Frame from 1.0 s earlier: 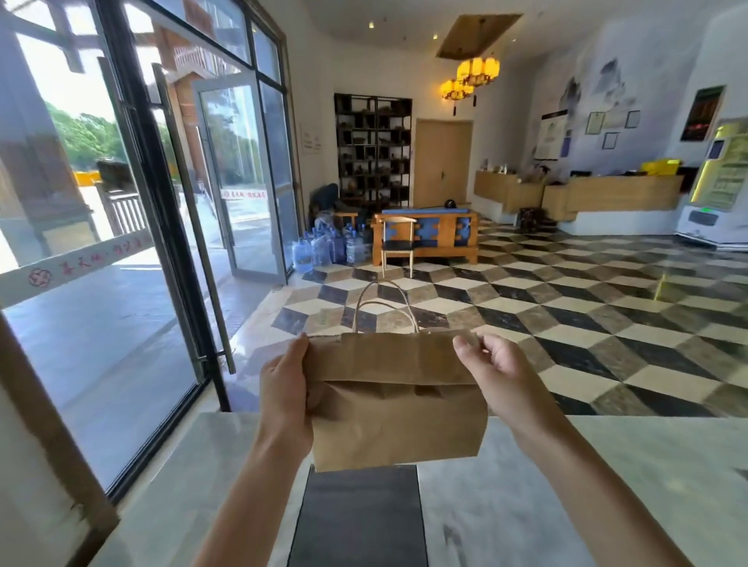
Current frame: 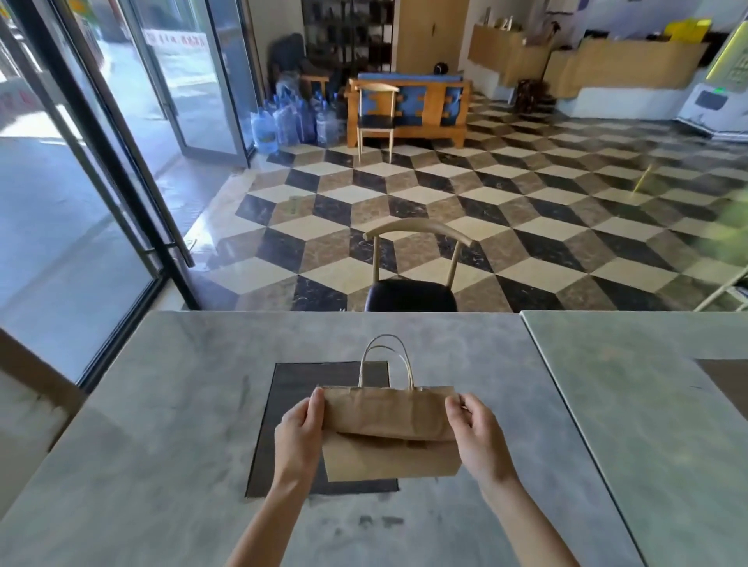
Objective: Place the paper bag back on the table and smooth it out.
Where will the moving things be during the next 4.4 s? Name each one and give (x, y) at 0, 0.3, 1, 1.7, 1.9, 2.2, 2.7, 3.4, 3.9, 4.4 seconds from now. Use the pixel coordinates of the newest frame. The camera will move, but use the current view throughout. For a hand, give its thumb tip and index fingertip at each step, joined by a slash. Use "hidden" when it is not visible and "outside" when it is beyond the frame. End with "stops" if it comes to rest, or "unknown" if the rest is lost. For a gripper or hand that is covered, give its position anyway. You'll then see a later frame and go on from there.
brown paper bag with handles: (389, 431) (389, 472) (396, 498) (396, 493) (397, 495) (399, 498) (401, 495) (399, 500) (401, 506) (403, 514)
left hand: (316, 389)/(315, 426) (319, 437)/(318, 470) (334, 483)/(327, 507) (389, 553)/(381, 483) (384, 566)/(376, 484) (408, 537)/(386, 466) (406, 505)/(386, 481) (364, 479)/(351, 504) (336, 481)/(340, 513) (335, 481)/(330, 504)
right hand: (449, 399)/(459, 427) (444, 444)/(453, 469) (455, 479)/(462, 485) (420, 565)/(409, 482) outside/(411, 480) (408, 562)/(406, 479) (416, 535)/(402, 466) (434, 481)/(462, 499) (463, 481)/(465, 510) (465, 484)/(472, 489)

